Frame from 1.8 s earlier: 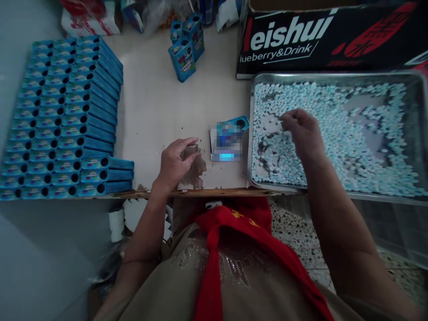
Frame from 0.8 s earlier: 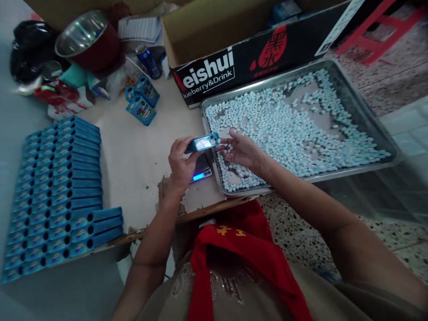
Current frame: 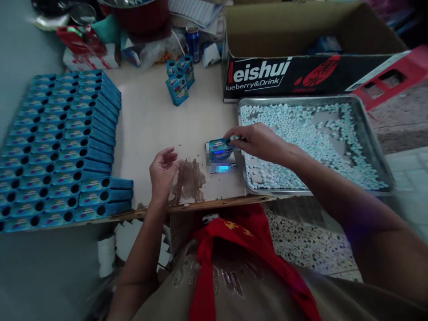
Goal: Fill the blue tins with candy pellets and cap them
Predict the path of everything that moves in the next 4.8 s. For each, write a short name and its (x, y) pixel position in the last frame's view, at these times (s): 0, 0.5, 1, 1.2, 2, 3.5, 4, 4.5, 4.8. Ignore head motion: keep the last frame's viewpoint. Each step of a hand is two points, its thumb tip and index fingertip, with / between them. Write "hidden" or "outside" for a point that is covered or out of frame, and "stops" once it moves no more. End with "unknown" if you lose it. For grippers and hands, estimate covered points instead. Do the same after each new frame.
blue candy tin: (220, 149) (220, 149) (220, 149) (223, 145) (119, 178) (113, 171) stops
blue candy tin: (177, 89) (177, 89) (177, 89) (177, 89) (178, 94) (225, 146) (225, 146) (264, 123) (263, 125)
left hand: (183, 161)/(174, 150) (178, 165)/(171, 155) (215, 154)/(208, 136) (228, 155)/(228, 137) (122, 181)/(126, 170) (185, 163)/(179, 155) (219, 159)/(209, 142) (261, 129)/(268, 133) (254, 129)/(266, 131)
right hand: (229, 144)/(225, 142) (268, 138)/(268, 130) (252, 116)/(260, 118) (255, 116)/(261, 117) (179, 94)/(183, 90) (268, 132)/(276, 133) unknown

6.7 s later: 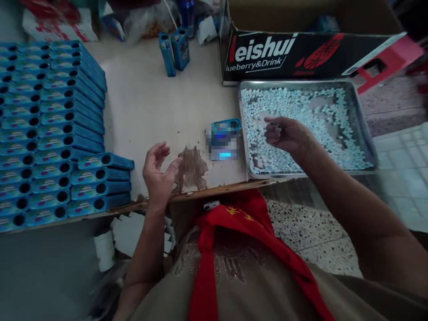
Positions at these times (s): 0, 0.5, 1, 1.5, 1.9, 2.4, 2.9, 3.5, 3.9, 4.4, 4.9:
blue candy tin: (225, 130) (225, 130) (225, 130) (225, 130) (227, 129) (224, 131) (225, 131) (109, 153) (119, 160) (115, 152) (111, 147)
blue candy tin: (181, 49) (181, 49) (181, 49) (181, 49) (181, 49) (181, 49) (181, 49) (177, 55) (184, 62) (221, 131) (226, 128)
handful of pale candy pellets: (274, 131) (265, 121) (251, 122) (283, 115) (293, 116) (276, 122) hidden hidden hidden hidden hidden
left hand: (182, 158)/(166, 144) (197, 150)/(185, 136) (203, 152)/(196, 137) (202, 146)/(195, 132) (226, 133)/(220, 113) (224, 139)/(223, 116) (219, 134)/(224, 122) (113, 155)/(119, 143) (121, 158)/(125, 149) (121, 148)/(120, 141) (128, 138)/(117, 120)
right hand: (263, 124)/(269, 120) (251, 113)/(256, 111) (236, 118)/(231, 119) (273, 108)/(275, 105) (290, 106)/(289, 106) (261, 114)/(261, 116) (250, 120)/(253, 118) (178, 55)/(176, 49) (175, 53)/(193, 62) (226, 132)/(227, 134) (274, 149)/(275, 129)

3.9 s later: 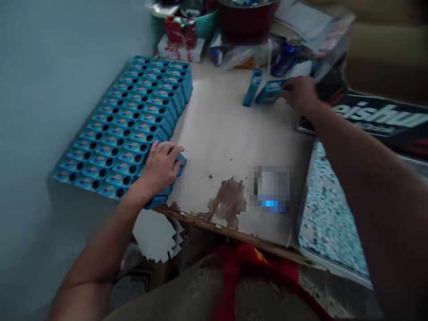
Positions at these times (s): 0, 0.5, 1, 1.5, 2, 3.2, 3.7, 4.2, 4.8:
blue candy tin: (177, 160) (177, 153) (174, 148) stops
blue candy tin: (270, 92) (287, 178) (296, 180) (296, 180) (296, 180) (346, 182) (318, 178) (292, 182) (292, 182)
handful of pale candy pellets: hidden hidden hidden (383, 205) (342, 205) (405, 180) (383, 187) (348, 185) (353, 192)
left hand: (179, 160)/(184, 152) (183, 152)/(184, 144) (198, 152)/(194, 131) (229, 175)/(231, 159) (240, 184)/(248, 167) (336, 187)/(334, 171) (313, 186)/(304, 167) (281, 187)/(270, 159) (223, 175)/(217, 163)
right hand: (266, 82)/(279, 94) (289, 179)/(289, 181) (339, 218)/(350, 195) (369, 196)/(369, 195) (332, 201)/(341, 199) outside/(388, 140) (395, 161)/(388, 175) (341, 179)/(349, 172) (326, 173)/(331, 179)

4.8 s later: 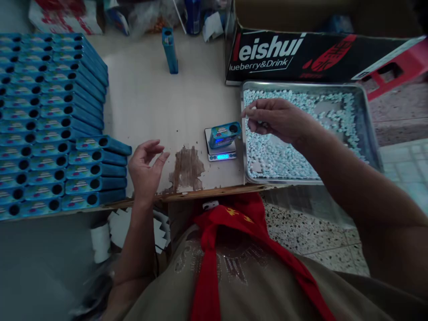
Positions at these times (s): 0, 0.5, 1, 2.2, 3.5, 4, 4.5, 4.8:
left hand: (168, 153)/(157, 143) (166, 159)/(157, 150) (169, 162)/(161, 150) (190, 158)/(184, 150) (193, 162)/(193, 153) (197, 162)/(197, 154) (182, 163)/(179, 154) (182, 161)/(180, 153)
right hand: (236, 113)/(244, 118) (232, 128)/(234, 126) (233, 133)/(233, 127) (239, 127)/(245, 125) (259, 148)/(260, 150) (262, 142)/(262, 135) (227, 133)/(228, 128) (241, 114)/(244, 112)

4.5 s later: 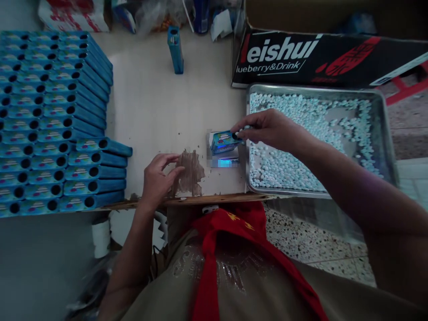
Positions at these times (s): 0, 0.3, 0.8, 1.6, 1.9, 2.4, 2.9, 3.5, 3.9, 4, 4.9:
left hand: (182, 167)/(180, 159) (183, 166)/(181, 157) (196, 163)/(197, 154) (190, 165)/(189, 155) (188, 165)/(185, 155) (186, 165)/(185, 155) (197, 168)/(194, 158) (196, 163)/(197, 153) (184, 164)/(182, 155) (183, 164)/(180, 154) (185, 162)/(183, 151)
right hand: (230, 140)/(232, 135) (246, 121)/(249, 119) (266, 141)/(269, 139) (234, 138)/(232, 136) (233, 139)/(231, 139) (263, 163)/(258, 146) (260, 159)/(260, 161) (254, 143)/(260, 139) (236, 136)/(242, 130) (234, 136)/(239, 132) (276, 133)/(281, 125)

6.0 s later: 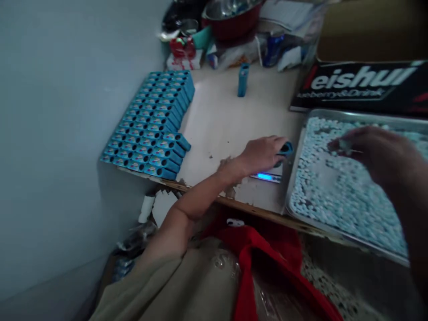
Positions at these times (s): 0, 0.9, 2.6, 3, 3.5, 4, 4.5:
blue candy tin: (282, 152) (177, 135) hidden (180, 127) hidden hidden hidden
blue candy tin: (243, 80) (238, 76) (273, 145) (273, 145) (273, 145) (274, 143) (309, 141)
handful of pale candy pellets: hidden hidden (369, 167) (349, 173) (334, 154) (343, 159) hidden
left hand: (277, 154)/(283, 143) (179, 134)/(184, 130) (219, 160)/(222, 151) (227, 159)/(230, 150) (246, 159)/(249, 142) (269, 154)/(265, 144) (276, 137)/(294, 133)

